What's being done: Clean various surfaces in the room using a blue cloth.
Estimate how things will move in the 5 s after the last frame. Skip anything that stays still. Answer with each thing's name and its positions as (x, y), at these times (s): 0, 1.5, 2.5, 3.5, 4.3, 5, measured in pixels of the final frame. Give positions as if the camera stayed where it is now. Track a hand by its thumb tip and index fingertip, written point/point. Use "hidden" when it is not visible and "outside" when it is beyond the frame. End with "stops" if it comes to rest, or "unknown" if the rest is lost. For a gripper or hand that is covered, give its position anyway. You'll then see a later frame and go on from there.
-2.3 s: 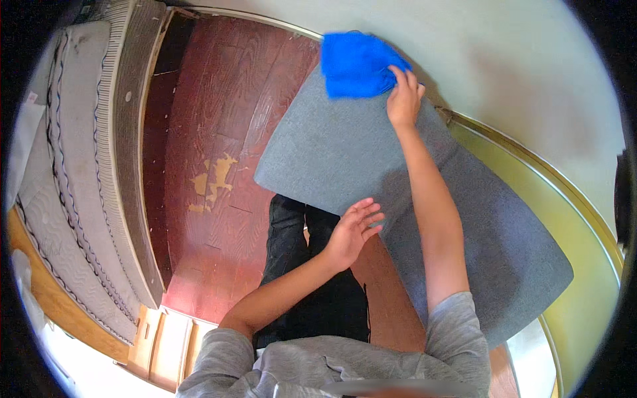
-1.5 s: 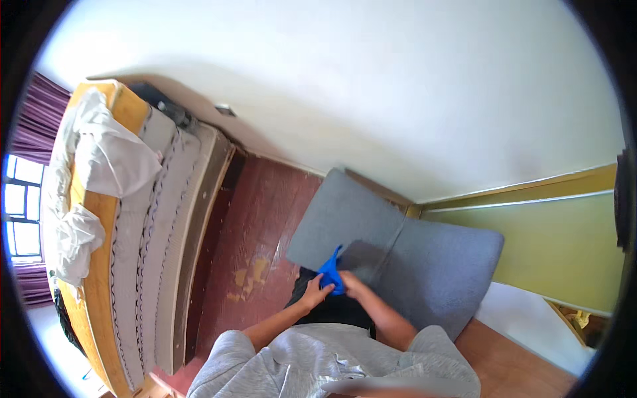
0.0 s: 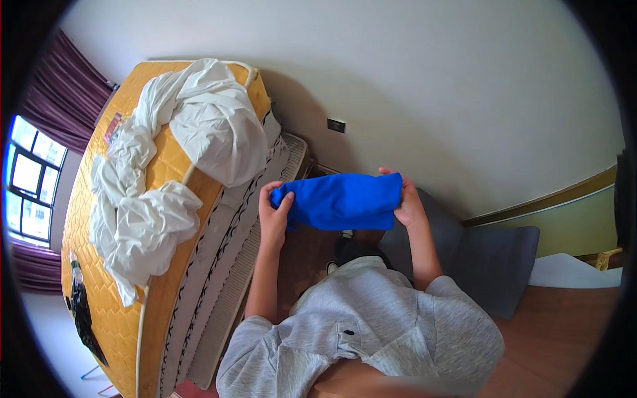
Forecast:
blue cloth: (338, 202) outside (497, 49) (538, 89) (322, 1) (558, 152)
left hand: (293, 194)/(282, 184) outside (475, 49)/(486, 31) (519, 87)/(525, 84) (287, 10)/(280, 2) (543, 160)/(549, 160)
right hand: (393, 181)/(382, 169) outside (534, 67)/(545, 64) (562, 112)/(575, 114) (325, 6)/outside (568, 167)/(579, 167)

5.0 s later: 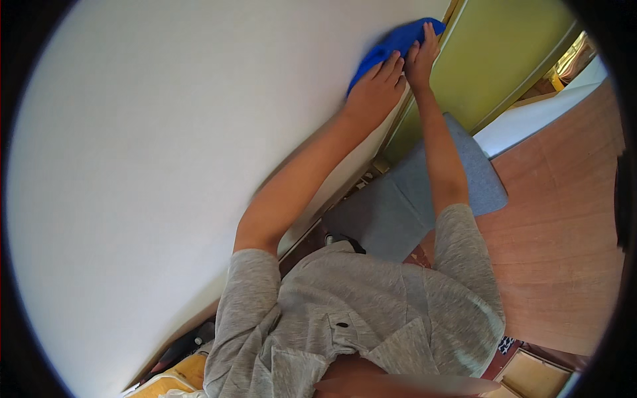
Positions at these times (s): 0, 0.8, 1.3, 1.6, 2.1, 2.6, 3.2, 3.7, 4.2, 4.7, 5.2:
blue cloth: (391, 47) (256, 163) (134, 332) (145, 289) (378, 69) (384, 79) (175, 292) (155, 297) (342, 108) (403, 83) (238, 239)
left hand: (392, 88)/(397, 76) (257, 196)/(252, 184) (142, 344)/(133, 347) (148, 310)/(132, 317) (361, 116)/(366, 100) (362, 122)/(369, 103) (181, 308)/(161, 313) (173, 302)/(152, 321) (323, 167)/(335, 144) (377, 122)/(382, 111) (234, 268)/(223, 261)
right hand: (414, 41)/(426, 23) (288, 127)/(307, 78) (147, 338)/(121, 333) (145, 281)/(125, 263) (400, 47)/(416, 31) (401, 63)/(414, 52) (191, 310)/(173, 280) (162, 307)/(148, 287) (374, 80)/(391, 59) (413, 59)/(413, 56) (267, 213)/(275, 178)

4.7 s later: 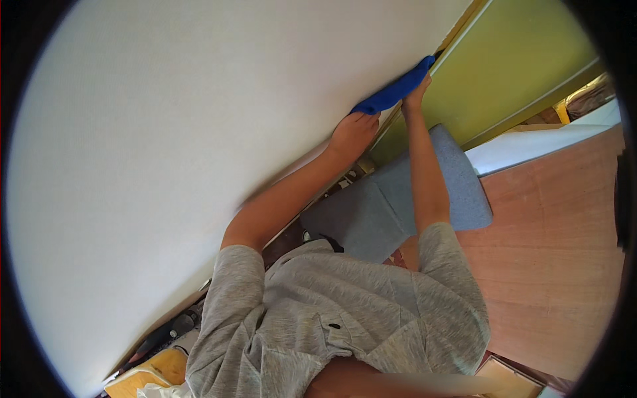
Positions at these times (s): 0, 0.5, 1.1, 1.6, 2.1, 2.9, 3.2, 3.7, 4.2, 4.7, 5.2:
blue cloth: (398, 91) (210, 250) (142, 317) (298, 139) (390, 100) (171, 302) (153, 322) (243, 231) (362, 118) (352, 129) (210, 272)
left hand: (364, 132)/(370, 120) (206, 274)/(195, 268) (150, 308)/(129, 325) (293, 182)/(300, 161) (374, 120)/(377, 104) (189, 310)/(177, 306) (146, 327)/(148, 327) (224, 251)/(219, 248) (350, 137)/(358, 138) (328, 147)/(338, 150) (177, 298)/(181, 292)
right hand: (412, 66)/(413, 62) (238, 228)/(245, 195) (162, 317)/(144, 305) (339, 117)/(359, 97) (411, 74)/(417, 69) (181, 292)/(182, 285) (159, 311)/(158, 306) (277, 199)/(277, 196) (389, 88)/(379, 89) (377, 107)/(372, 104) (235, 244)/(232, 246)

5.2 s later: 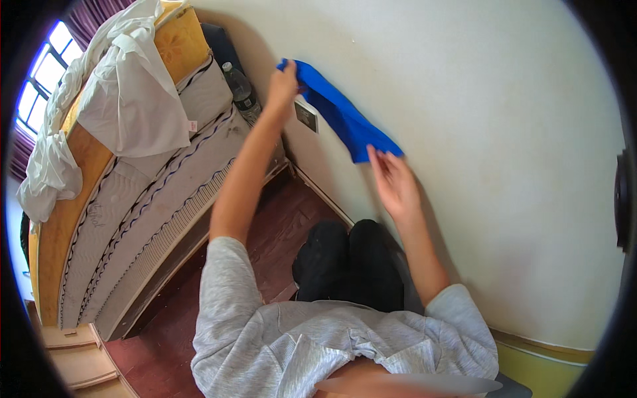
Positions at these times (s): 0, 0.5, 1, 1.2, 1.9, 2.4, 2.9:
blue cloth: (340, 114) (298, 82) (463, 260) (499, 308) (432, 228) (298, 115) (353, 151)
left hand: (296, 60)/(302, 70) (257, 52)/(264, 56) (448, 216)/(446, 217) (496, 288)/(487, 288) (401, 180)/(409, 191) (264, 89)/(273, 87) (304, 109)/(315, 106)
right hand: (391, 156)/(385, 152) (338, 98)/(338, 96) (500, 288)/(498, 288) (522, 331)/(520, 335) (471, 267)/(465, 263) (324, 122)/(320, 124) (401, 188)/(397, 185)

